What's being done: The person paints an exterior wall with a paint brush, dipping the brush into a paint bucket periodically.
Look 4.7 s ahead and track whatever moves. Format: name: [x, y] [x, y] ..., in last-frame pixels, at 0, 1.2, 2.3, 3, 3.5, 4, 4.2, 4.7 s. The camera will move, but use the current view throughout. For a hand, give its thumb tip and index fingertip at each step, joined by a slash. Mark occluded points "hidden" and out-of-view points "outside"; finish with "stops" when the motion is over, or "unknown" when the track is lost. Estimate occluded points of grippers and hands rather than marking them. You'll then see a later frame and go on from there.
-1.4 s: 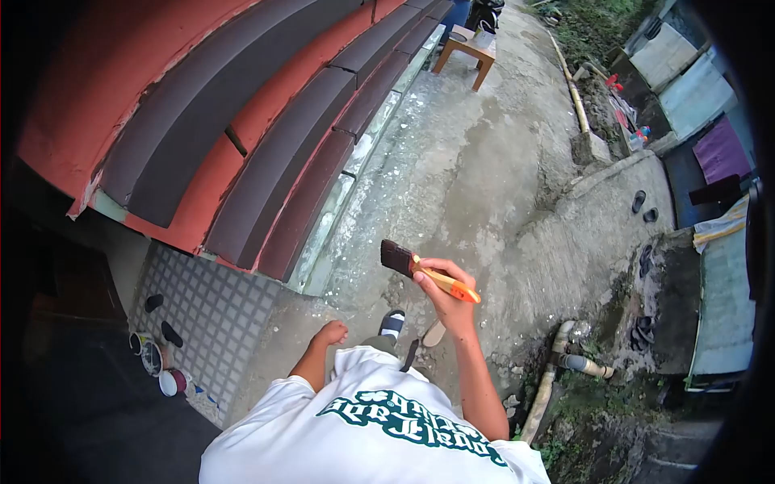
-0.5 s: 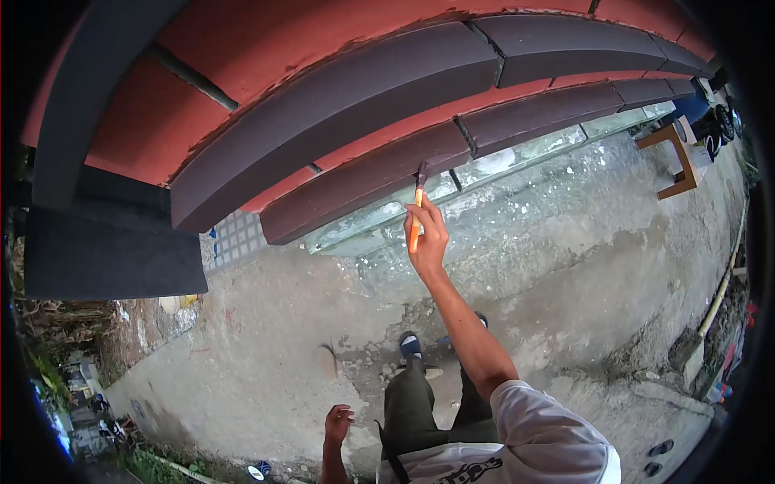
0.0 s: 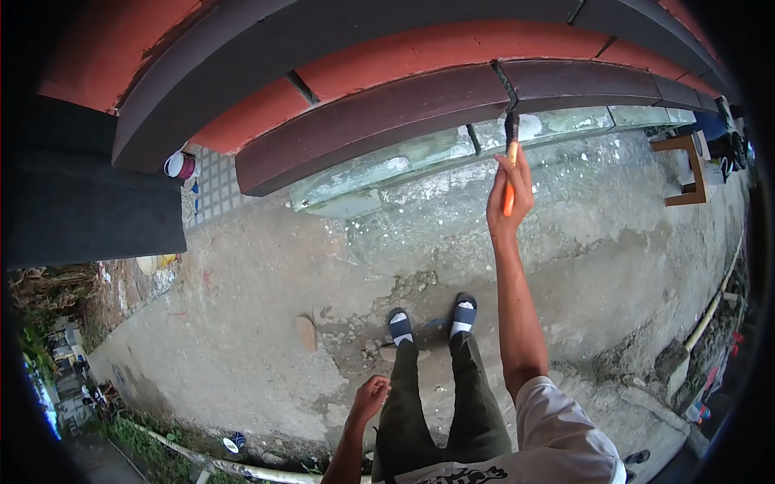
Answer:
paint brush with orange handle: [511, 161] [357, 210] [266, 242] [259, 246] [250, 243] [301, 229] [252, 249] [312, 225]
left hand: [385, 385]/[388, 382] [389, 396]/[390, 393] [372, 418]/[372, 416] [364, 423]/[366, 422] [356, 421]/[358, 419] [359, 423]/[361, 422] [357, 424]/[359, 422] [350, 426]/[353, 423]
right hand: [503, 165]/[500, 155] [361, 222]/[350, 220] [273, 247]/[265, 249] [262, 253]/[254, 255] [250, 249]/[242, 249] [295, 234]/[285, 230] [259, 251]/[249, 251] [310, 228]/[300, 226]

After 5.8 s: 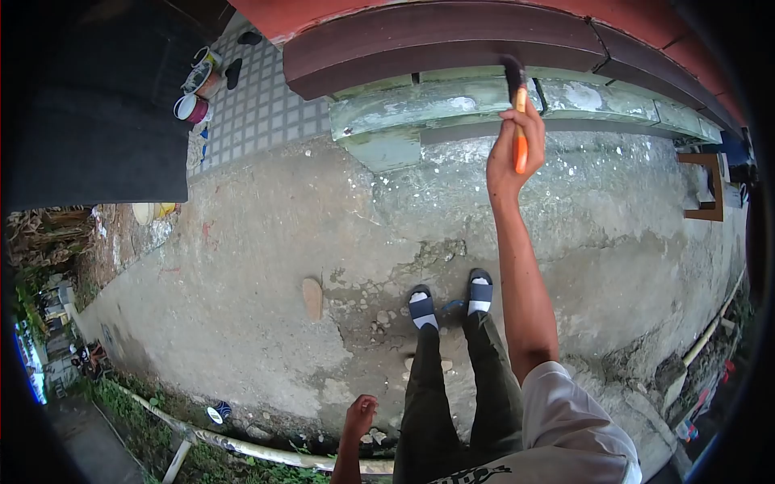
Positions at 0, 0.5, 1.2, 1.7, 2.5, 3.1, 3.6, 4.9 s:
paint brush with orange handle: [519, 114] [425, 114] [530, 107] [547, 107] [563, 108] [533, 103] [463, 109] [349, 128]
left hand: [373, 402]/[375, 399] [390, 394]/[392, 391] [419, 386]/[420, 383] [439, 383]/[440, 381] [438, 382]/[439, 379] [429, 382]/[430, 380] [419, 388]/[420, 386] [390, 401]/[392, 398]
right hand: [510, 118]/[504, 113] [418, 128]/[416, 126] [527, 116]/[526, 112] [539, 119]/[538, 115] [554, 115]/[554, 111] [523, 111]/[521, 106] [459, 122]/[456, 119] [344, 144]/[335, 147]

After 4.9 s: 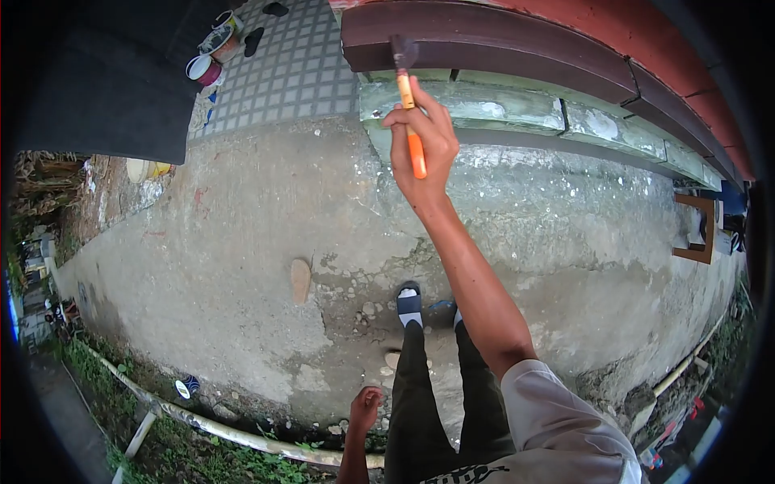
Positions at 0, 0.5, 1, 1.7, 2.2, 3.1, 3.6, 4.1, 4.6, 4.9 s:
paint brush with orange handle: [408, 106] [542, 123] [394, 127] [593, 124] [628, 133] [488, 105] [661, 61] outside [582, 21] outside
left hand: [378, 394]/[380, 391] [376, 394]/[379, 391] [399, 385]/[400, 383] [433, 381]/[435, 379] [428, 381]/[429, 379] [417, 381]/[418, 379] [375, 401]/[377, 398] [350, 417]/[352, 414] [339, 409]/[343, 407] [359, 369]/[363, 366]
right hand: [398, 121]/[390, 121] [528, 121]/[525, 119] [398, 141]/[398, 140] [583, 126]/[583, 123] [622, 136]/[620, 133] [482, 124]/[483, 120] [657, 50]/[656, 51] outside [588, 32]/[591, 22] outside

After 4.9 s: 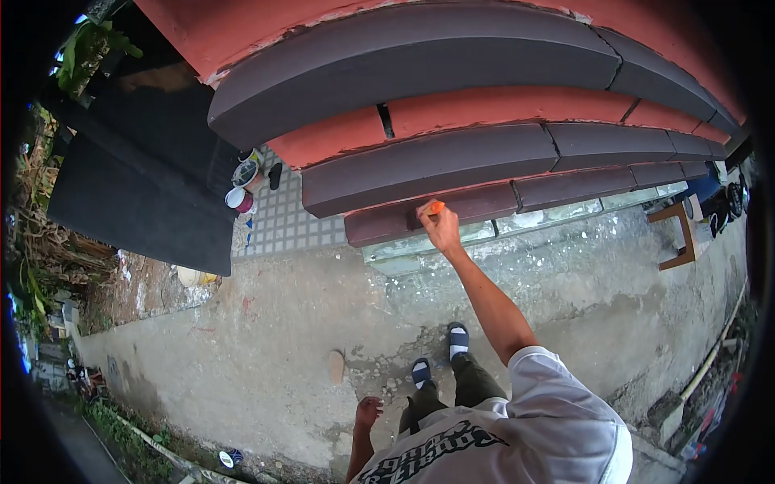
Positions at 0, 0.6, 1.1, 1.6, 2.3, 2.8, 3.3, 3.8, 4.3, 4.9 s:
paint brush with orange handle: [426, 213] [443, 207] [499, 191] [417, 204] [342, 222] [354, 233] [379, 304] [541, 353] [640, 372] [687, 375]
left hand: [377, 399]/[379, 398] [396, 397]/[398, 398] [393, 400]/[396, 398] [372, 403]/[376, 401] [356, 419]/[360, 419] [350, 412]/[356, 412] [352, 388]/[352, 388] [395, 336]/[394, 336] [484, 355]/[481, 354] [541, 360]/[536, 362]
right hand: [425, 213]/[425, 213] [443, 209]/[444, 202] [499, 192]/[498, 181] [409, 203]/[411, 204] [337, 222]/[342, 222] [362, 239]/[357, 230] [380, 302]/[380, 298] [549, 350]/[544, 349] [644, 371]/[640, 369] [689, 376]/[687, 375]

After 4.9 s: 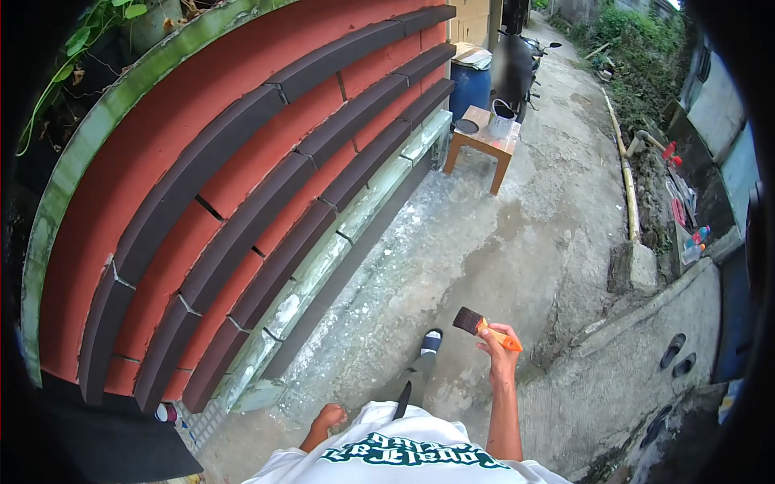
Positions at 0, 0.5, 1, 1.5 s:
paint brush with orange handle: [487, 330] [541, 223] [555, 164] [555, 110]
left hand: [345, 412]/[345, 415] [421, 295]/[421, 301] [444, 245]/[443, 252] [473, 195]/[474, 200]
right hand: [486, 331]/[491, 327] [544, 218]/[545, 219] [559, 158]/[558, 162] [558, 106]/[557, 110]

